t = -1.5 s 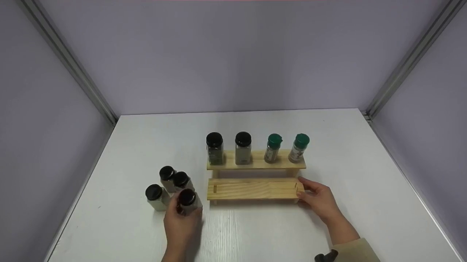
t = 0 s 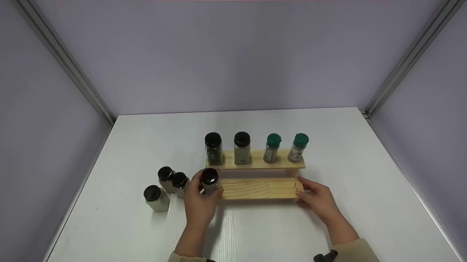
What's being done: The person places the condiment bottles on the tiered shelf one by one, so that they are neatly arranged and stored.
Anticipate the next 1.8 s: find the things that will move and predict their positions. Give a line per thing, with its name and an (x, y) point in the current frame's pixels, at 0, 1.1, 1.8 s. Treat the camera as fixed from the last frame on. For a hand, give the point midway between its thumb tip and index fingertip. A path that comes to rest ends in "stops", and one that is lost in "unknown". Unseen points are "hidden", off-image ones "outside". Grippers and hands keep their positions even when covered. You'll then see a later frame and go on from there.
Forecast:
left hand: (214, 179) (214, 182) (163, 194)

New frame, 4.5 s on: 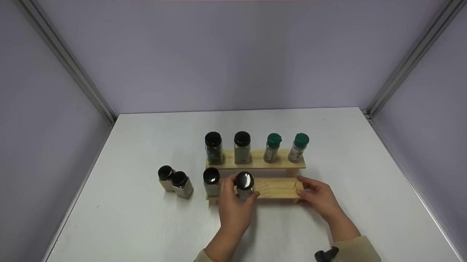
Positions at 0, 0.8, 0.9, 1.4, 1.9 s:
left hand: (249, 185) (245, 178) (244, 177) (245, 178) (242, 182)

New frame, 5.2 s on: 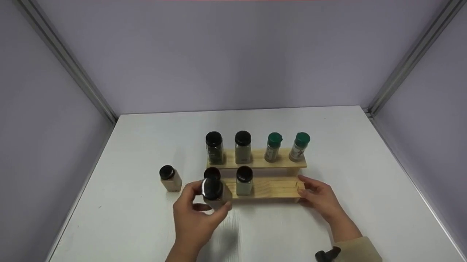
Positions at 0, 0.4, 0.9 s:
black-capped jar of beige spice: (216, 193) (260, 190) (278, 186)
left hand: (221, 192) (264, 189) (280, 188)

